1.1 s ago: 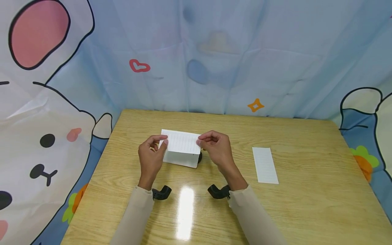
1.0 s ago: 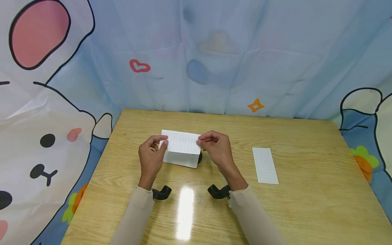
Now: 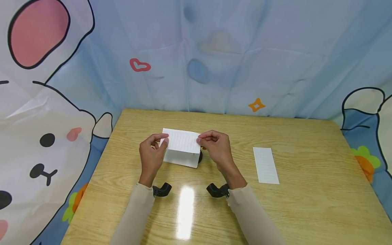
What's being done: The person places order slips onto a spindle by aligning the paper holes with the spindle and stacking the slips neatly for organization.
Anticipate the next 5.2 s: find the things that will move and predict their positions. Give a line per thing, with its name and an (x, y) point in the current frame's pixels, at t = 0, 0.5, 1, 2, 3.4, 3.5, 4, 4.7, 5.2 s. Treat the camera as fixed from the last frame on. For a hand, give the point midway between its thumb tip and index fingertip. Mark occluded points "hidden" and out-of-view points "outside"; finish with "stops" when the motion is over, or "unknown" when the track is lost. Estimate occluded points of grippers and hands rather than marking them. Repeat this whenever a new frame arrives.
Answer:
white lined paper slip: (182, 140) (182, 142) (183, 144) (182, 151) (182, 156) stops
left hand: (180, 137) (181, 138) (181, 140) (182, 146) (183, 150) (183, 150) (183, 151) (184, 150) (195, 153)
right hand: (209, 139) (209, 139) (209, 143) (208, 151) (208, 154) (208, 155) (208, 156) (210, 153) (215, 149)

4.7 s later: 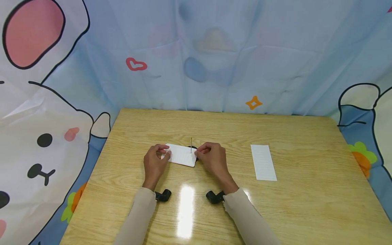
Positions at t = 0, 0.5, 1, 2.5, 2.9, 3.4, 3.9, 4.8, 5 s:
left hand: (182, 149) (193, 151) (209, 156) (242, 166) (253, 170) (260, 170) (264, 171) stops
right hand: (208, 151) (212, 147) (224, 144) (252, 143) (259, 143) (264, 146) (266, 148) (268, 150) (268, 150)

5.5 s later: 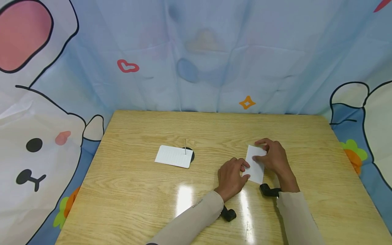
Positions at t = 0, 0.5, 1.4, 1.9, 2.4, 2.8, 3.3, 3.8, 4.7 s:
white lined paper slip: (255, 164) (255, 167) (254, 164) (250, 157) (241, 157) (234, 157) (228, 154) (221, 150) (202, 143)
left hand: (258, 170) (258, 171) (255, 167) (250, 162) (238, 156) (232, 155) (227, 152) (222, 148) (203, 142)
right hand: (263, 149) (267, 151) (274, 148) (273, 150) (266, 153) (261, 154) (257, 152) (252, 148) (237, 141)

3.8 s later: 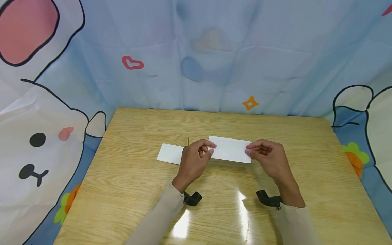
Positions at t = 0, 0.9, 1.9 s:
white lined paper slip: (230, 150) (212, 142) (189, 137)
left hand: (225, 148) (207, 141) (185, 135)
right hand: (255, 149) (240, 141) (217, 137)

